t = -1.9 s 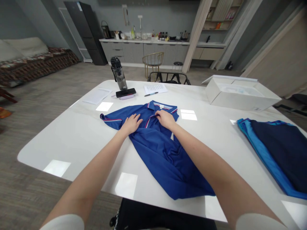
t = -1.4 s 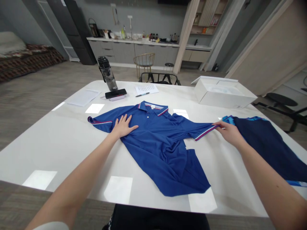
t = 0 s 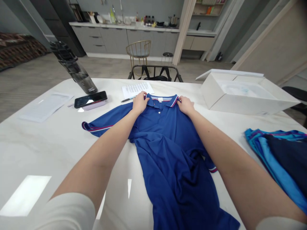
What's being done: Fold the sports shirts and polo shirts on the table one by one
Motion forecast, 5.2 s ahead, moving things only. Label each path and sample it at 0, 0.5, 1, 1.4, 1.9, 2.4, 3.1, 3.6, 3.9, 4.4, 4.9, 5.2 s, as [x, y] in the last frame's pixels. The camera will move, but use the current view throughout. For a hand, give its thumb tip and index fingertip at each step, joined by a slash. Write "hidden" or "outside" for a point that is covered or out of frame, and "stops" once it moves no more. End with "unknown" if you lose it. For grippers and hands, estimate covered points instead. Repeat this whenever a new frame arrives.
royal blue polo shirt with striped trim: [168, 153] [173, 158] [177, 161] [179, 193] outside [159, 205] [158, 200] [165, 185] [160, 166] [159, 165] [158, 158] [158, 154]
left hand: [148, 98]/[147, 95] [163, 131]/[163, 127] [167, 176]/[173, 170] [166, 227]/[175, 215] unknown
right hand: [178, 101]/[178, 101] [168, 127]/[168, 126] [188, 178]/[191, 168] outside/[178, 220] outside outside/[190, 219] outside/[204, 218] [202, 166]/[201, 160] [199, 131]/[202, 129] [196, 125]/[200, 121] [179, 111]/[182, 106] [178, 109]/[181, 103]

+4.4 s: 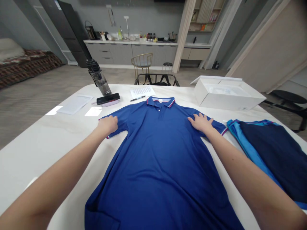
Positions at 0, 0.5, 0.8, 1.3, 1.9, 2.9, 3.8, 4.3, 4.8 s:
royal blue polo shirt with striped trim: [160, 146] [159, 144] [159, 141] [161, 139] [162, 145] [163, 157] [162, 153] [162, 150] [162, 147]
left hand: [120, 124]/[118, 122] [143, 107]/[142, 103] [144, 106]/[141, 102] [155, 113]/[152, 108] [157, 135]/[155, 126] [151, 191]/[151, 169] [152, 190]/[151, 167] [150, 183]/[151, 162] [151, 122]/[151, 115]
right hand: [188, 116]/[192, 114] [175, 106]/[178, 104] [175, 106]/[177, 102] [174, 109]/[178, 106] [170, 131]/[172, 124] [191, 174]/[191, 156] [198, 179]/[198, 161] [187, 175]/[187, 157] [180, 120]/[181, 114]

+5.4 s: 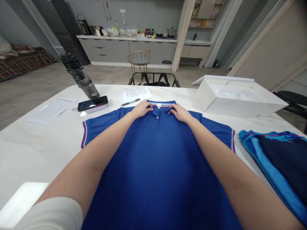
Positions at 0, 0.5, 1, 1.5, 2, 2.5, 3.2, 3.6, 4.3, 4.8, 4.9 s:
royal blue polo shirt with striped trim: [159, 157] [160, 153] [159, 154] [159, 153] [158, 155] [159, 166] [157, 177] [161, 184] [152, 187] [158, 161] [158, 163]
left hand: [152, 109]/[152, 109] [154, 104]/[153, 102] [133, 114]/[129, 109] [128, 115]/[126, 109] [150, 136]/[148, 126] [142, 162]/[142, 145] outside outside outside/[93, 222] [122, 160]/[119, 145] [127, 158]/[124, 143]
right hand: [171, 110]/[169, 108] [170, 103]/[169, 101] [192, 114]/[195, 113] [194, 118]/[198, 113] [166, 136]/[169, 126] [184, 150]/[184, 138] [171, 178]/[172, 164] outside [141, 201]/[144, 184] [194, 169]/[197, 151] [191, 163]/[193, 147]

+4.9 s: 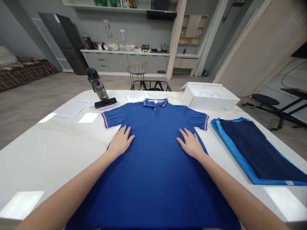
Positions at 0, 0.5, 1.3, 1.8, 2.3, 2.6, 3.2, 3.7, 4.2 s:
left hand: [134, 136]/[131, 127] [148, 130]/[146, 123] [139, 108]/[135, 105] [136, 108]/[131, 105] [152, 111]/[148, 107] [152, 111]/[148, 107] unknown
right hand: [177, 137]/[179, 129] [166, 129]/[167, 122] [175, 107]/[180, 106] [178, 107]/[184, 107] [162, 110]/[166, 107] unknown

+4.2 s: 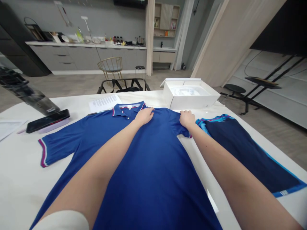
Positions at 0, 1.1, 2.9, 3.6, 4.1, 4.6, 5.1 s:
royal blue polo shirt with striped trim: [140, 158] [130, 165] [125, 163] [124, 171] [119, 180] [110, 221] [112, 194]
right hand: [182, 116]/[181, 114] [139, 101]/[142, 103] [141, 122]/[142, 119] [146, 180]/[145, 178] [184, 228]/[182, 214] outside outside

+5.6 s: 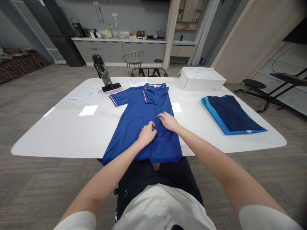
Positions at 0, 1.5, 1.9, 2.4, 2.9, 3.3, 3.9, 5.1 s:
royal blue polo shirt with striped trim: [150, 119] [149, 117] [150, 116] [147, 115] [146, 114] [146, 112] [151, 114] [155, 115]
left hand: [153, 131]/[156, 127] [147, 123]/[147, 122] [135, 104]/[136, 103] [114, 94]/[114, 94] [117, 89]/[116, 90] [140, 82]/[139, 82] [141, 91]/[147, 88] [150, 95]/[151, 93]
right hand: [160, 118]/[158, 117] [150, 107]/[152, 107] [143, 98]/[143, 99] [131, 89]/[130, 88] [131, 88]/[131, 88] [140, 85]/[140, 85] [154, 97]/[156, 98] [162, 93]/[163, 91]

